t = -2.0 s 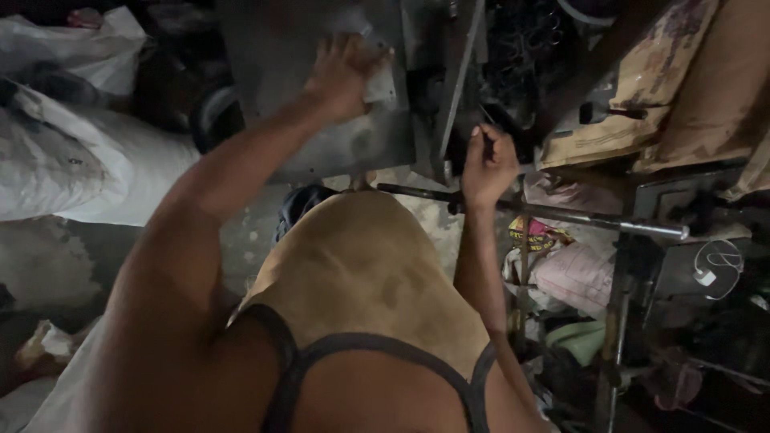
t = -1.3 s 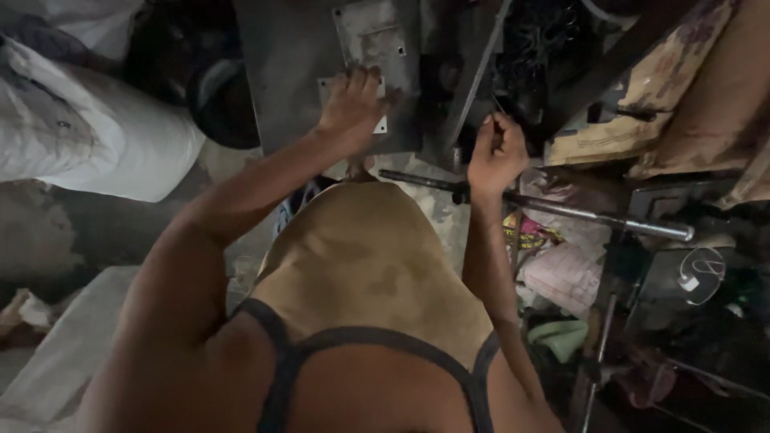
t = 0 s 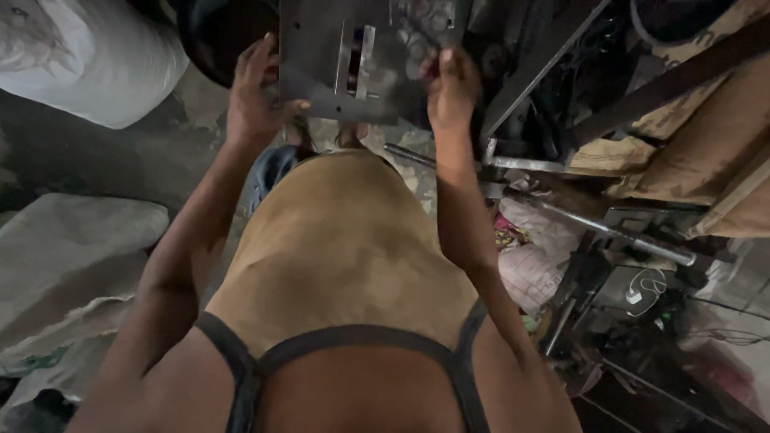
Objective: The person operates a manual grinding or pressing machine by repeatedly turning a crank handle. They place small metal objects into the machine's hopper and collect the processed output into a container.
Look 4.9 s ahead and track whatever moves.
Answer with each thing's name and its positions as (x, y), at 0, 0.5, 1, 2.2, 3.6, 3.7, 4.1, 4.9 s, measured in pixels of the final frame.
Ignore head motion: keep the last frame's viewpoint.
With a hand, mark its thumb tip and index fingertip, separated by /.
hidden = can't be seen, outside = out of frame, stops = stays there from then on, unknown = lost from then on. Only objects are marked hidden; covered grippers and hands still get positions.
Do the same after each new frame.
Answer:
steel mold block with pins: (355, 60) (355, 60) (375, 62) (391, 65) hidden hidden hidden hidden
long steel crank bar: (539, 203) (539, 203) (539, 203) (539, 203) (539, 203) (539, 203) (539, 203) (492, 181)
left hand: (310, 109)/(268, 33) (353, 109)/(334, 34) (367, 102)/(354, 32) (367, 101)/(385, 33) unknown
right hand: (448, 56)/(441, 48) outside (459, 45)/outside (373, 96)/(422, 27) (510, 88)/(515, 87) (510, 85)/(515, 88) (515, 81)/(519, 85) (609, 197)/(631, 190)

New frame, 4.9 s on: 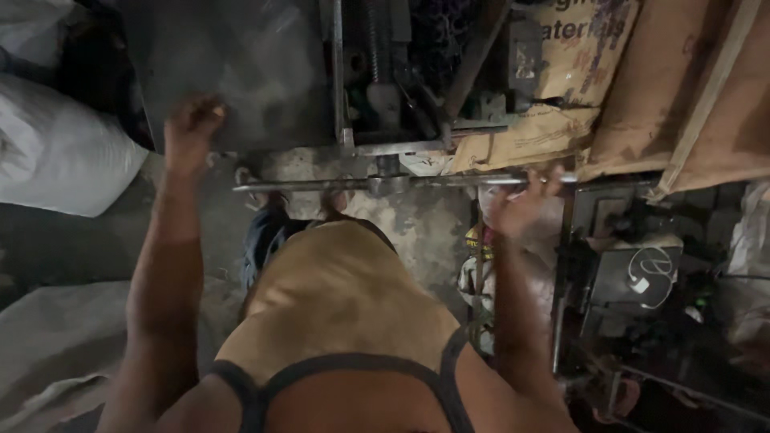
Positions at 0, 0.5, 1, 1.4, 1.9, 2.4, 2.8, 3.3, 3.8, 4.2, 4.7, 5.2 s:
long steel crank bar: (405, 184) (386, 184) (410, 168) (408, 147) (371, 142) (350, 164) (340, 161) (342, 165) stops
small lever with black knob: (550, 101) (550, 101) (550, 101) (550, 101) (550, 101) (553, 90) (533, 45) (529, 33) stops
left hand: (220, 109)/(216, 98) (242, 101)/(238, 92) (301, 182)/(290, 171) (294, 171)/(275, 154) (273, 170)/(267, 147) (284, 186)/(297, 151) (270, 183)/(272, 160) (288, 188)/(273, 171) (289, 185)/(275, 173) stops
right hand: (508, 177)/(524, 165) (380, 195)/(367, 195) (570, 137)/(563, 135) (572, 132)/(554, 122) (536, 133)/(525, 123) (558, 87)/(566, 75) (527, 43)/(529, 35) (524, 29)/(525, 28) (526, 27)/(525, 25) (528, 25)/(528, 21) stops

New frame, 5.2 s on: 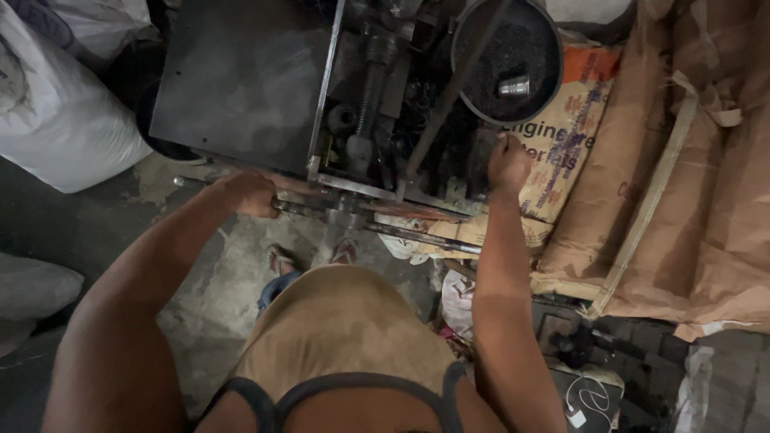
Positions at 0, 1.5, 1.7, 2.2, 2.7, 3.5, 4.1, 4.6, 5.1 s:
long steel crank bar: (331, 216) (346, 208) (349, 214) (346, 220) (342, 223) (303, 201) (349, 227) (395, 220) (364, 209)
small lever with black knob: (504, 140) (511, 187) (512, 190) (503, 206) (505, 205) (500, 195) stops
left hand: (278, 219)/(267, 207) (293, 209)/(287, 195) (299, 212)/(283, 206) (268, 216)/(285, 197) (235, 213)/(231, 203) (277, 216)/(279, 196) (197, 218)/(197, 213) (294, 149)/(296, 141) unknown
right hand: (505, 136)/(504, 133) (502, 187)/(506, 181) (512, 194)/(509, 183) (521, 196)/(514, 189) (519, 203)/(513, 197) (460, 256)/(443, 252) (428, 220)/(425, 216) (566, 265)/(583, 263) (417, 54)/(412, 65)

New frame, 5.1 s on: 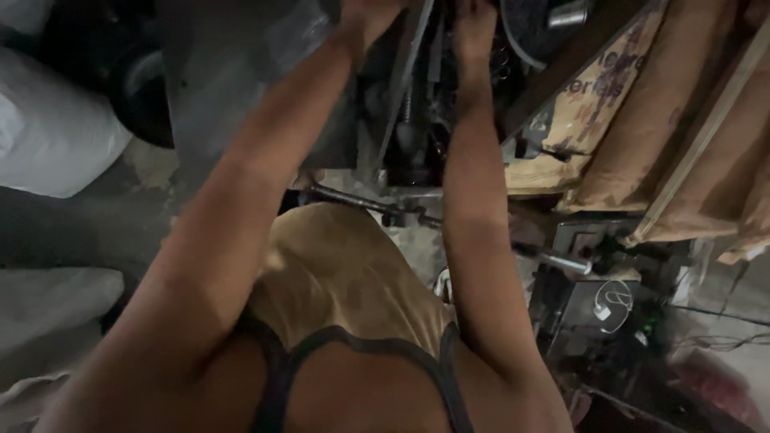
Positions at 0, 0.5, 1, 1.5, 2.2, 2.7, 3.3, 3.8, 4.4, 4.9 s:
steel mold block with pins: hidden hidden (271, 98) (336, 104) (316, 114) (298, 129) (299, 138) (267, 146) (280, 137) (280, 137)
right hand: outside/(460, 2) (499, 4)/outside (432, 166)/(436, 160) (433, 163)/(436, 160) (436, 159)/(440, 166) (437, 160)/(441, 157) (445, 172)/(450, 164) (295, 147)/(298, 136) (365, 98)/(362, 104) (358, 64)/(357, 44)

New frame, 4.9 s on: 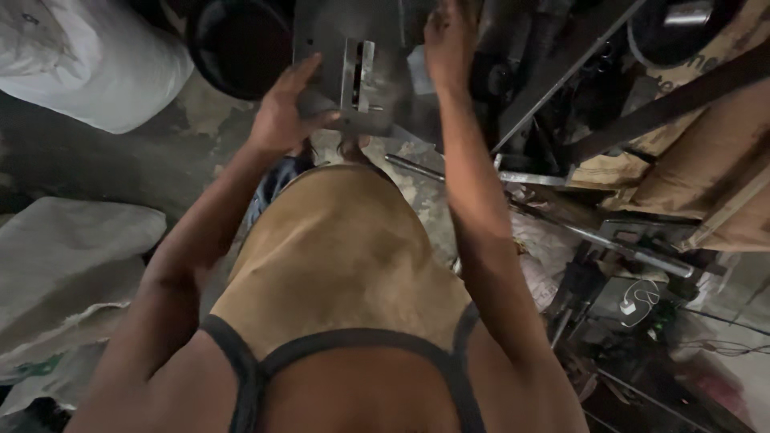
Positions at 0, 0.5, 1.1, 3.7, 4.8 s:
long steel crank bar: (538, 215) (538, 215) (538, 215) (541, 202) (519, 188)
left hand: (337, 119)/(316, 52) (346, 116)/(334, 44) (352, 100)/(362, 33) (433, 1)/outside (390, 163)/(386, 143)
right hand: (432, 12)/outside (436, 56)/outside (371, 109)/(399, 32) (580, 193)/(591, 183) (572, 208)/(562, 204)

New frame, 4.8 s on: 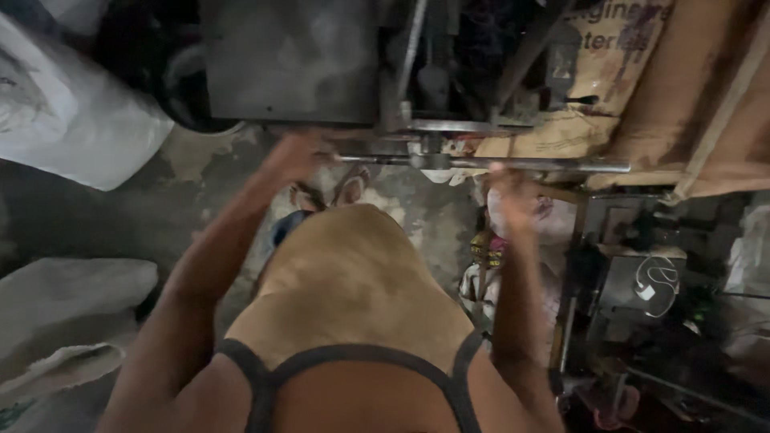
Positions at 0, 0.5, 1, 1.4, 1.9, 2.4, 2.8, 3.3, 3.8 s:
long steel crank bar: (467, 162) (447, 156) (390, 132) (403, 141) (374, 142) (372, 153) (376, 154) stops
small lever with black knob: (584, 100) (584, 100) (584, 100) (584, 100) (582, 60) (576, 32) (580, 27) stops
left hand: (325, 152)/(322, 135) (337, 168)/(324, 141) (322, 133)/(306, 113) (335, 158)/(321, 137) (310, 160)/(297, 139) (305, 167)/(292, 150) (309, 165)/(296, 151) (313, 163)/(297, 151) (316, 162)/(299, 149)
right hand: (513, 167)/(506, 167) (622, 139)/(604, 134) (574, 138)/(558, 125) (571, 139)/(571, 137) (572, 61)/(581, 42) (571, 26)/(574, 23) (580, 23)/(579, 19) (585, 19)/(583, 15) (587, 18)/(585, 17)

